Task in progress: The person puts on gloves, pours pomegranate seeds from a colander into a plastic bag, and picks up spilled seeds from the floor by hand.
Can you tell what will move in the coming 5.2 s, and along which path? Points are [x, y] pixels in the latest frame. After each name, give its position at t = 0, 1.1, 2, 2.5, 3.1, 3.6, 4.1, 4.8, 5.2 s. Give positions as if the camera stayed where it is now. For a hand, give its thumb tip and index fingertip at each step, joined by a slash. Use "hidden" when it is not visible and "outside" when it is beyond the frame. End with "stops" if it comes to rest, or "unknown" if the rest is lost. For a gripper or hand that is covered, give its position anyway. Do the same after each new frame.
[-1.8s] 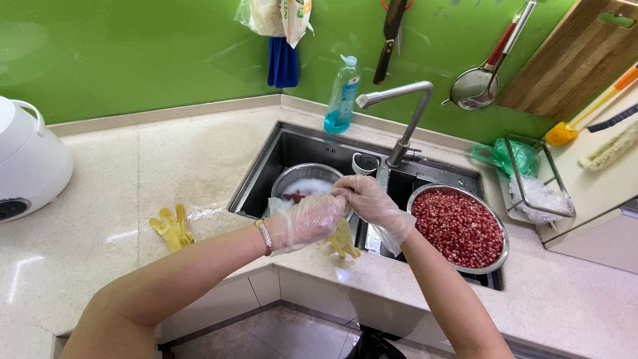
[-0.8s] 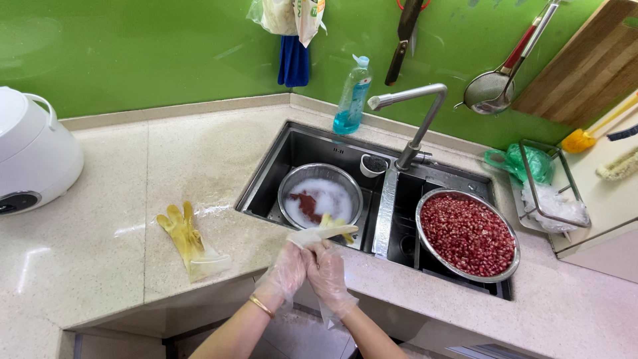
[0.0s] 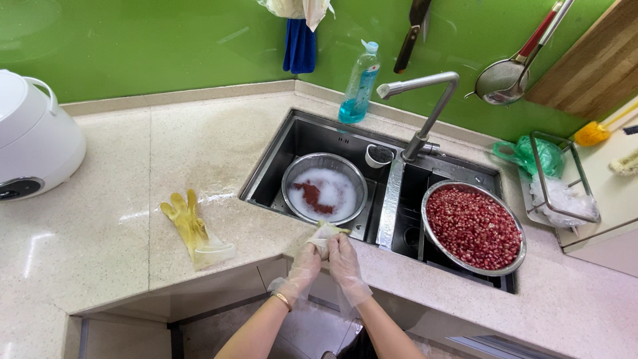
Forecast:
yellowed rubber glove: [326, 236] [317, 221] [300, 213] [286, 209] [292, 202] [299, 223] [268, 202] [284, 217] [268, 195]
left hand: [320, 243]/[325, 243] [322, 231]/[323, 228] [299, 204]/[312, 207] [264, 186]/[280, 183] [309, 174]/[262, 166] [321, 202]/[303, 185] [245, 167]/[266, 159] [305, 187]/[298, 182] [254, 158]/[270, 150]
right hand: [327, 237]/[327, 242] [315, 236]/[317, 235] [301, 230]/[300, 223] [280, 241]/[285, 241] [300, 238]/[307, 247] [282, 262]/[286, 257] [274, 273]/[286, 276] [278, 283]/[268, 280] [270, 270]/[276, 270]

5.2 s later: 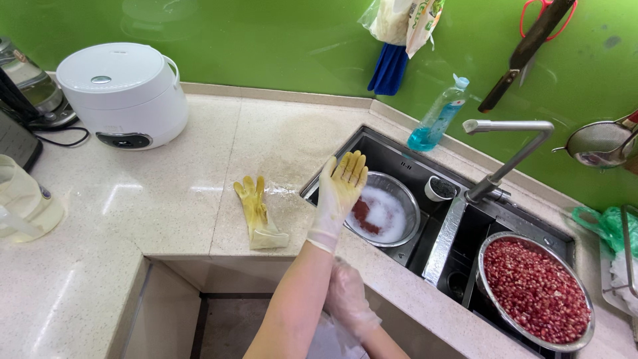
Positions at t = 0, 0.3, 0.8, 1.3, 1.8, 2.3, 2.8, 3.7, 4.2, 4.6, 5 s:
yellowed rubber glove: [337, 197] [341, 213] [344, 235] [326, 229] hidden hidden hidden hidden hidden hidden hidden
yellowed rubber glove: [256, 212] [256, 212] [256, 212] [256, 212] [255, 207] [257, 200] [341, 280] [336, 296] [368, 278] [378, 228] [386, 242]
left hand: [331, 161]/[347, 157] [370, 192]/[364, 180] [365, 230]/[364, 225] [350, 220]/[350, 210] [268, 230]/[264, 229] [280, 220]/[278, 219] [339, 294]/[341, 288] [343, 284]/[342, 284] [374, 288]/[371, 291] [402, 268]/[396, 272] [413, 315]/[407, 314]
right hand: [322, 267]/[327, 268] [323, 293]/[329, 289] [329, 266]/[330, 270] [303, 268]/[304, 268] [300, 245]/[291, 257] [290, 221]/[292, 218] [339, 299]/[339, 285] [346, 305]/[340, 296] [371, 288]/[368, 296] [379, 220]/[366, 216] [385, 216]/[373, 207]

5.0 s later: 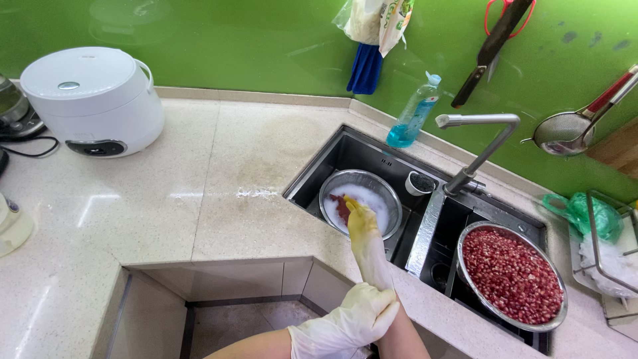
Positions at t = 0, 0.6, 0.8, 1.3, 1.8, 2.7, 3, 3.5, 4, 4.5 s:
yellowed rubber glove: [366, 237] [391, 255] [396, 278] [362, 279] [375, 230] [383, 218] [382, 223] [401, 227] [421, 295] [431, 307]
left hand: [395, 307]/[390, 307] [381, 299]/[372, 297] [339, 242]/[330, 218] [337, 230]/[339, 243] [402, 289]/[391, 282] [408, 263]/[404, 250] [414, 253]/[411, 252] [407, 291]/[404, 278] [376, 234]/[382, 228] [407, 269]/[408, 271]
right hand: [367, 213]/[354, 204] [351, 231]/[338, 207] [355, 249]/[350, 218] [379, 240]/[352, 218] [379, 206]/[363, 190] [371, 183]/[391, 172] [343, 215]/[373, 175] [414, 187]/[361, 172] [443, 245]/[366, 211] [404, 257]/[379, 217]

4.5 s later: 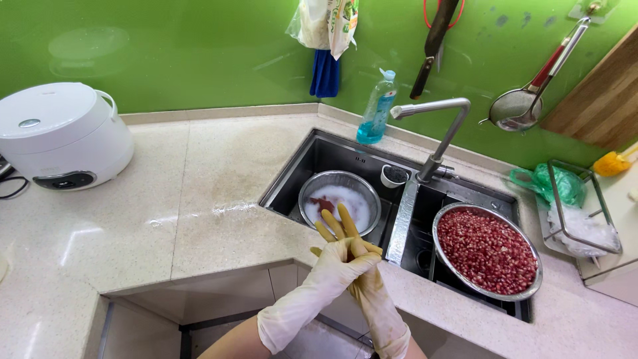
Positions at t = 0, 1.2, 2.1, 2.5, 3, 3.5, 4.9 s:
yellowed rubber glove: [365, 274] [408, 232] hidden hidden hidden hidden hidden
left hand: [372, 252]/[375, 254] [411, 306]/[405, 294] outside outside outside unknown
right hand: [364, 239]/[342, 207] [459, 196]/[400, 167] outside/[90, 355] outside unknown

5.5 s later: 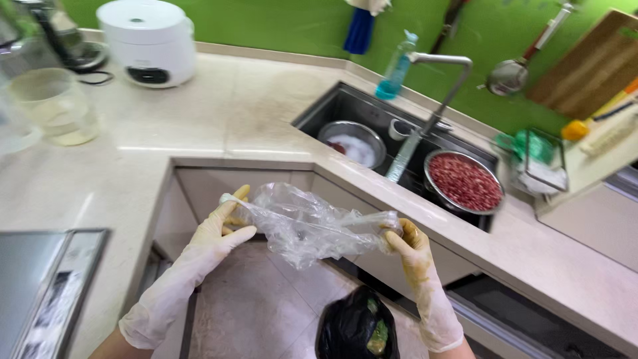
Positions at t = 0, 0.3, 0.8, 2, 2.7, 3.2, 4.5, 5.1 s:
clear plastic bag: [304, 225] [347, 221] [382, 226] [426, 200] [422, 175] [343, 139] [272, 117] [272, 119]
steel colander of pomegranate seeds: [464, 182] [464, 182] [464, 182] [467, 177] [461, 140] [361, 86] [269, 72] [272, 78]
left hand: [246, 230]/[238, 193] [313, 186]/[316, 183] [357, 183]/[369, 186] [430, 168]/[432, 168] [407, 136]/[418, 129] [306, 102]/[313, 87] [234, 83]/[233, 75] [238, 85]/[236, 86]
right hand: [391, 236]/[391, 223] [422, 234]/[431, 208] [441, 256]/[441, 242] [478, 210]/[484, 213] [478, 188]/[488, 187] [388, 134]/[393, 127] [307, 98]/[308, 95] [308, 99]/[309, 96]

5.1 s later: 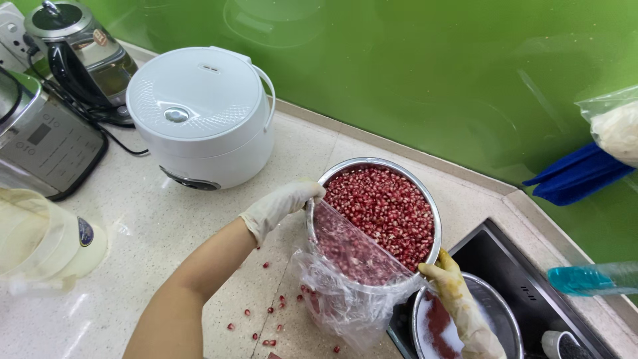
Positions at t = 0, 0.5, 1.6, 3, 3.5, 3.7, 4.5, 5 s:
clear plastic bag: [349, 281] [361, 270] [368, 275] [356, 298] [352, 309] [348, 317] [347, 325] [354, 322]
steel colander of pomegranate seeds: [374, 222] [389, 205] [402, 198] [403, 215] [405, 227] [402, 238] [413, 245] [424, 230]
left hand: [319, 199]/[314, 202] [323, 200]/[330, 186] [322, 208]/[337, 174] [310, 235]/[322, 179] [308, 249]/[324, 184] [308, 252]/[322, 185] [302, 269]/[322, 194] [317, 249]/[337, 180]
right hand: [421, 267]/[424, 246] [440, 262]/[447, 234] [459, 255]/[467, 236] [460, 277]/[474, 265] [459, 294]/[475, 282] [456, 304]/[475, 289] [460, 312]/[478, 292] [477, 301]/[505, 281]

